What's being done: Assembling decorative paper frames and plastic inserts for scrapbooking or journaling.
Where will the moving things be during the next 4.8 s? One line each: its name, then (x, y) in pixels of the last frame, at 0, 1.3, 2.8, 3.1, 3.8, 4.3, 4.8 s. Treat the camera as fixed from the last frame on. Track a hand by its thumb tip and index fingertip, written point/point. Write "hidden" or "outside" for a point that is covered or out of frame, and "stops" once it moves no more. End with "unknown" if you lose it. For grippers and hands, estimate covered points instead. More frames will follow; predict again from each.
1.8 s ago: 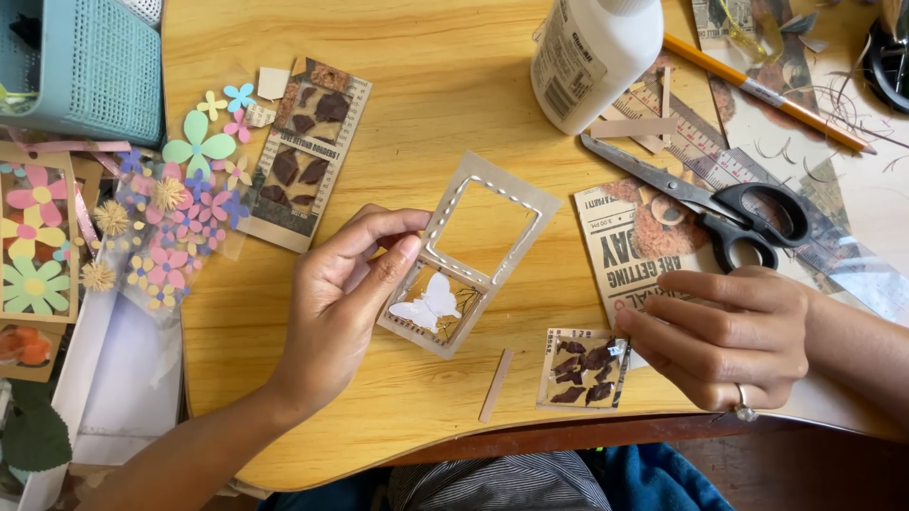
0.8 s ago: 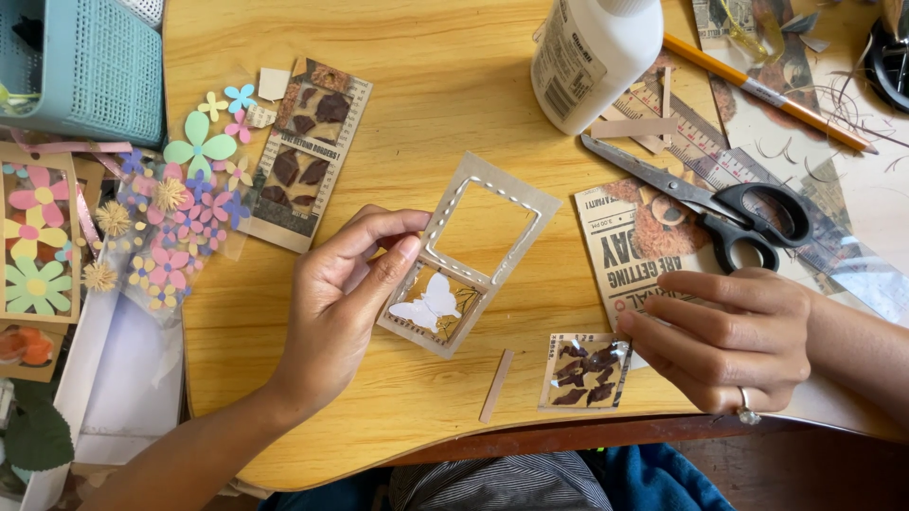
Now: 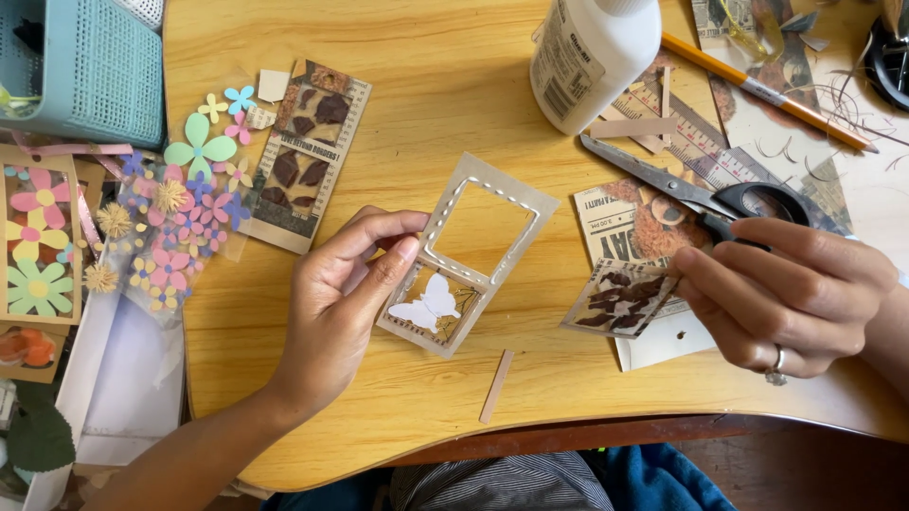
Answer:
two-window paper frame with butterfly: (460, 260) (464, 260) (461, 255) (462, 256) (467, 280) (436, 290) (538, 382)
square plastic insert with dark petals: (621, 298) (696, 405) (609, 262) (610, 260) (629, 253) (591, 234) (602, 250)
left hand: (408, 246)/(428, 226) (415, 244)/(434, 221) (409, 243)/(425, 224) (409, 245)/(425, 223) (421, 253)/(440, 242) (416, 266)/(431, 250) (548, 338)/(558, 334)
right hand: (693, 284)/(695, 287) (697, 422)/(695, 391) (659, 260)/(638, 273) (662, 251)/(643, 271) (675, 268)/(681, 264) (663, 233)/(650, 199) (647, 268)/(616, 247)

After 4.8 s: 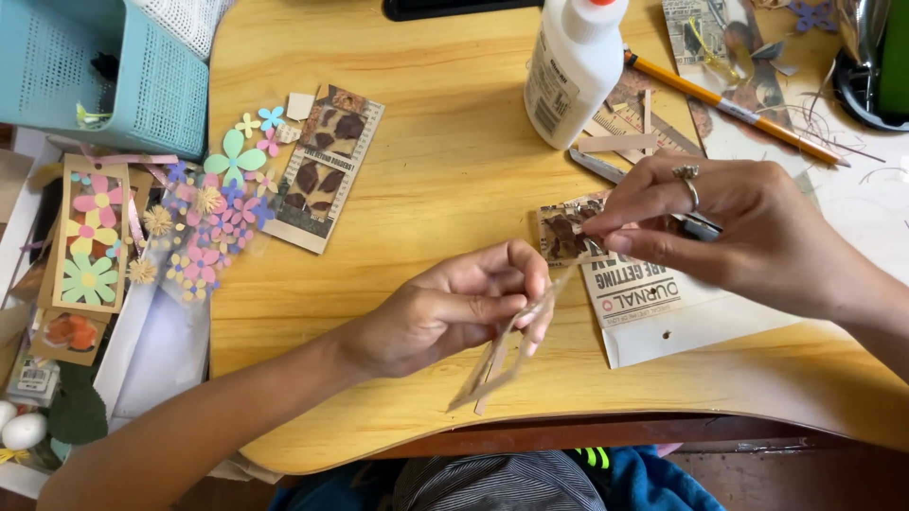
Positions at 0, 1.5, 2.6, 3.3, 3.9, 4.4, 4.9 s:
two-window paper frame with butterfly: (511, 341) (535, 259) (506, 263) (568, 279) (570, 282) stops
square plastic insert with dark petals: (572, 231) (592, 227) (587, 186) (580, 246) (576, 253) stops
left hand: (521, 303)/(529, 299) (530, 346)/(594, 261) (549, 344)/(571, 314) (601, 372)/(624, 332) stops
right hand: (612, 247)/(585, 230) (621, 206)/(617, 193) (610, 210)/(592, 201) (631, 252)/(616, 238) (628, 264)/(620, 262) stops

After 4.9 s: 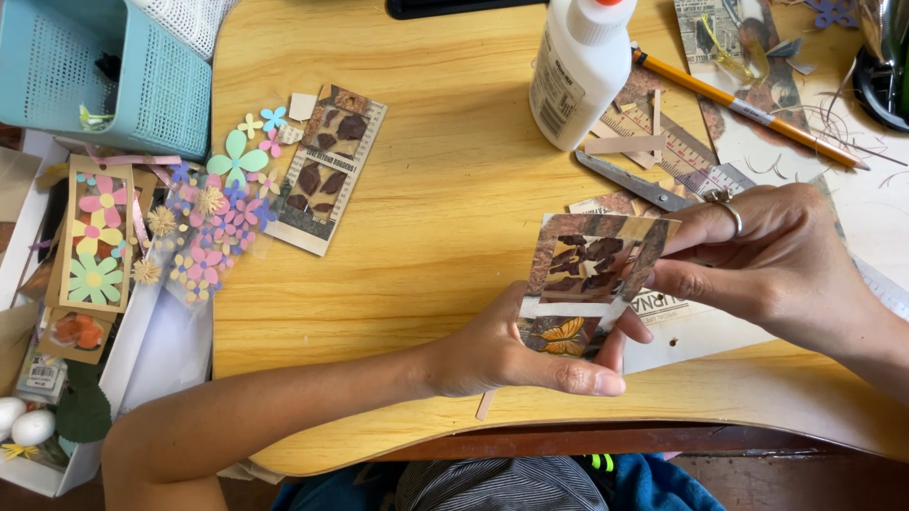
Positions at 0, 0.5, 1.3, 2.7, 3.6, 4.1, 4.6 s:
two-window paper frame with butterfly: (584, 292) (591, 300) (670, 322) (472, 238) (508, 380) (490, 328) (471, 266)
square plastic insert with dark petals: (587, 263) (604, 213) (657, 237) (598, 253) (563, 290) (561, 261) (576, 247)
left hand: (612, 388)/(641, 344) (616, 401)/(646, 358) (680, 447)/(732, 398) (550, 296)/(543, 262) (512, 330)/(528, 313) (475, 278)/(487, 257) (468, 318)/(453, 226)
right hand: (642, 276)/(634, 269) (649, 222)/(636, 221) (633, 201)/(565, 187) (616, 293)/(633, 286) (628, 262)/(595, 257) (610, 260)/(597, 230) (587, 297)/(587, 208)

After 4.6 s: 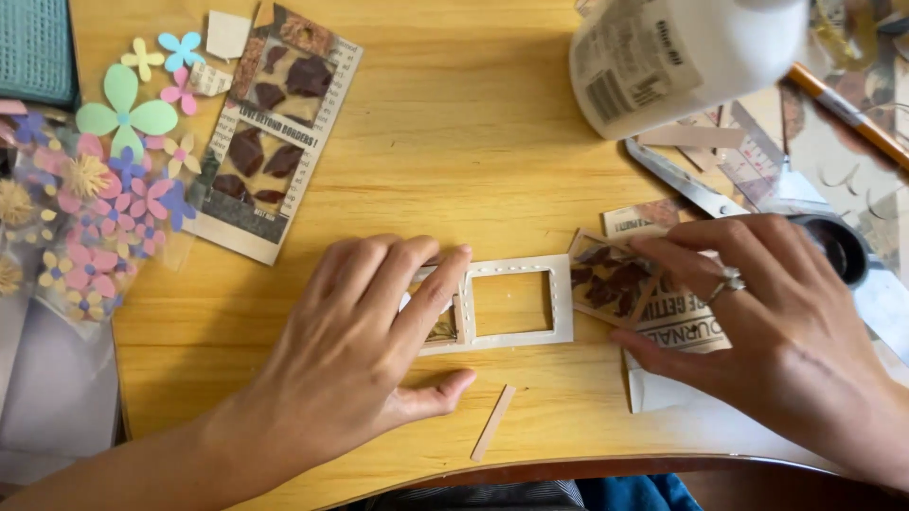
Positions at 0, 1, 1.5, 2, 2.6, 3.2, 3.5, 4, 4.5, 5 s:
two-window paper frame with butterfly: (480, 304) (431, 291) (435, 285) (440, 285) (449, 288) stops
square plastic insert with dark petals: (612, 278) (536, 326) (497, 300) (500, 299) (502, 297) (501, 295) (501, 294) (487, 282) (506, 296) (505, 297)
left hand: (471, 366)/(460, 253) (432, 313)/(435, 270) (412, 305)/(433, 287) (419, 312)/(442, 290) (422, 321)/(450, 291) (422, 319)/(450, 289) (427, 317)/(452, 290) stops
right hand: (617, 339)/(636, 234) (562, 368)/(575, 291) (559, 358)/(565, 279) (554, 356)/(563, 279) (552, 352)/(557, 276) (544, 349)/(555, 279) (544, 349)/(550, 275) (564, 359)/(563, 284) (560, 333)/(556, 277) (564, 333)/(556, 276)

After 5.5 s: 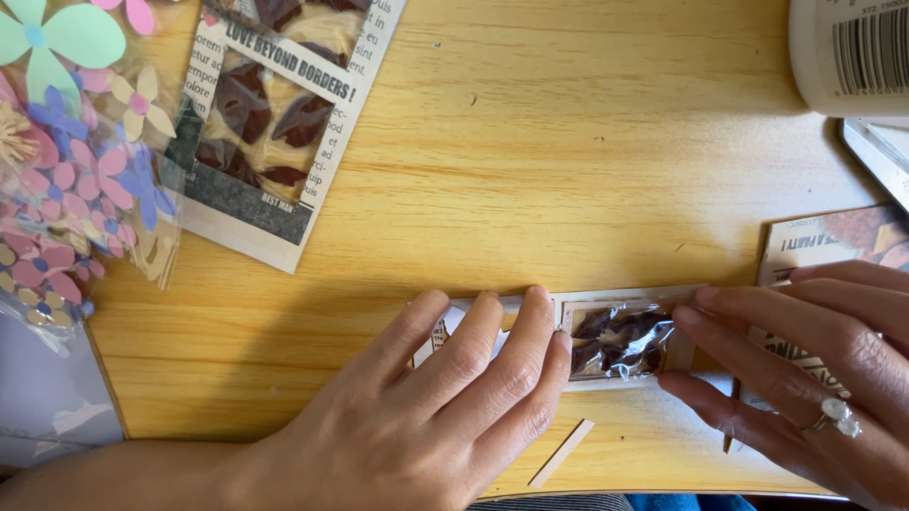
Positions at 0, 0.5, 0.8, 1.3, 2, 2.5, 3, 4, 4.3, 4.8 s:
two-window paper frame with butterfly: (562, 338) (565, 337) (570, 338) (581, 384) (607, 305) (635, 384) (645, 381) (641, 376) (655, 395) (573, 433)
square plastic insert with dark petals: (621, 341) (623, 340) (625, 341) (649, 390) (685, 311) (727, 394) (732, 392) (725, 383) (743, 406) (639, 432)
left hand: (533, 390)/(555, 333) (535, 392)/(558, 331) (535, 388)/(564, 337) (577, 422)/(614, 375) (536, 347)/(625, 280) (615, 472)/(693, 413) (728, 432)/(690, 452) (715, 413)/(712, 425) (734, 453)/(748, 432) outside/(574, 457)
right hand: (679, 376)/(694, 308) (674, 368)/(694, 305) (679, 402)/(712, 302) (708, 448)/(748, 313) (810, 339)/(762, 267) (792, 356)/(794, 329) (802, 353)/(806, 331) (767, 399)/(777, 341) (808, 395)/(788, 327) (810, 424)/(778, 398)

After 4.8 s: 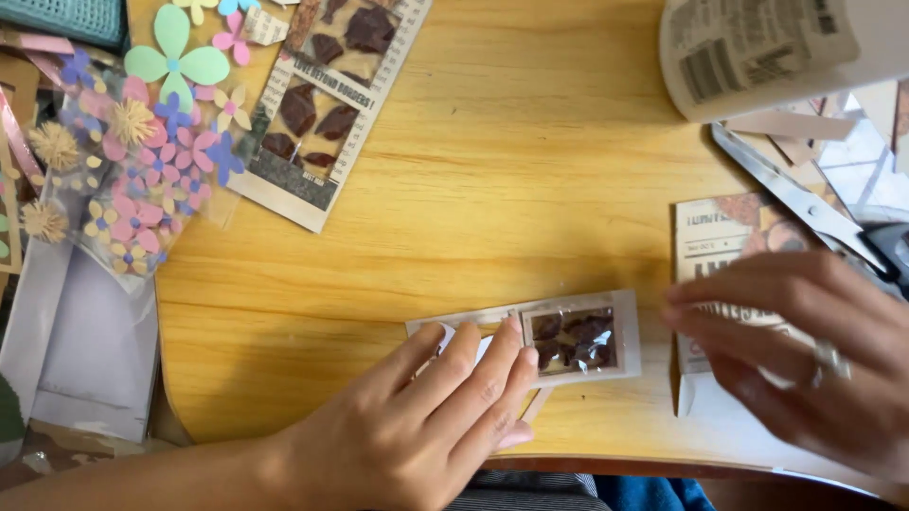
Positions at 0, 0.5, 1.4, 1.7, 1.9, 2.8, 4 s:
square plastic insert with dark petals: (574, 341) (560, 330) stops
left hand: (548, 429)/(524, 356) (489, 383)/(514, 334) (496, 390)/(523, 340) (491, 387)/(523, 335) (498, 389)/(524, 336) (503, 396)/(525, 335) (499, 387)/(528, 333)
right hand: (707, 340)/(674, 311) (601, 437)/(571, 362) (606, 420)/(586, 346) (604, 422)/(586, 347) (605, 421)/(586, 346) (635, 376)/(612, 353) (638, 366)/(601, 344)

